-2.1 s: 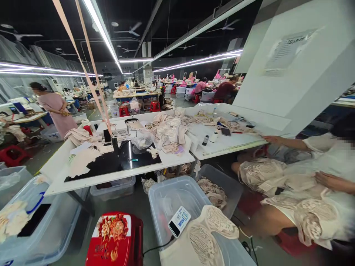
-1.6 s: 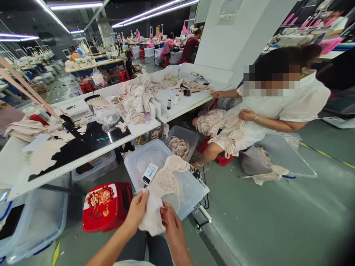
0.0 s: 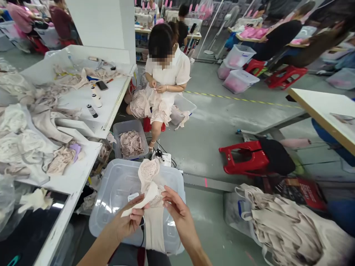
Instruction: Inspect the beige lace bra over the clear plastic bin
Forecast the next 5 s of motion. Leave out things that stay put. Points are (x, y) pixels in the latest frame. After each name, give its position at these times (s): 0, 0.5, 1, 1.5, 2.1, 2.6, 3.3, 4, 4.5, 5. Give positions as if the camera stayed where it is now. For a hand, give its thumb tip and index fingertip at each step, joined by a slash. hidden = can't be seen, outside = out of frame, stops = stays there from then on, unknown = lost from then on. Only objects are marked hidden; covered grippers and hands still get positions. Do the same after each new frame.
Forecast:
beige lace bra: (152, 198) (159, 202) (165, 210) (150, 204) (121, 196) (114, 196) (113, 188) (110, 187) (107, 184) (85, 154)
left hand: (141, 203)/(144, 196) (156, 212)/(155, 205) (163, 197)/(159, 208) (145, 191)/(140, 202) (116, 179)/(111, 191) (109, 176)/(107, 189) (105, 171)/(100, 182) (101, 177)/(96, 188) (97, 175)/(99, 184) (50, 120)/(57, 123)
right hand: (166, 199)/(163, 188) (167, 193)/(165, 201) (167, 199)/(163, 204) (151, 194)/(155, 204) (119, 181)/(127, 194) (115, 178)/(126, 192) (91, 207)/(100, 204) (89, 209)/(101, 202) (85, 204)/(96, 197) (76, 144)/(87, 151)

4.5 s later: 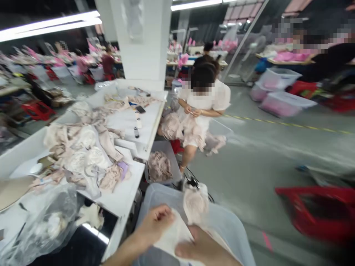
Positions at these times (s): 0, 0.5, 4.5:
beige lace bra: (184, 225) (146, 181) hidden
left hand: (177, 213)/(168, 221) (113, 141)/(116, 144) (162, 167)/(157, 165)
right hand: (173, 250)/(169, 239) (140, 169)/(146, 176) unknown

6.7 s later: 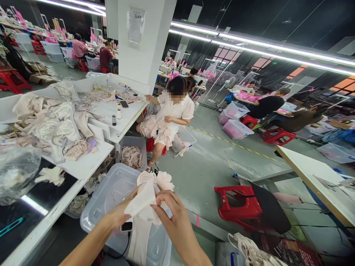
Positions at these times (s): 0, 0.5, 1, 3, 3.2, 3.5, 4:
beige lace bra: (144, 207) (145, 205) (147, 209) (146, 199) stops
beige fabric cup piece: (163, 182) (164, 179) hidden (149, 216) (154, 220) (171, 240) outside
left hand: (148, 205)/(151, 185) (150, 196)/(155, 182) unknown
right hand: (155, 201)/(157, 208) (153, 198)/(156, 205) (157, 191)/(161, 196) (145, 238)/(151, 197) (153, 246)/(157, 201) outside/(168, 215) outside/(193, 242)

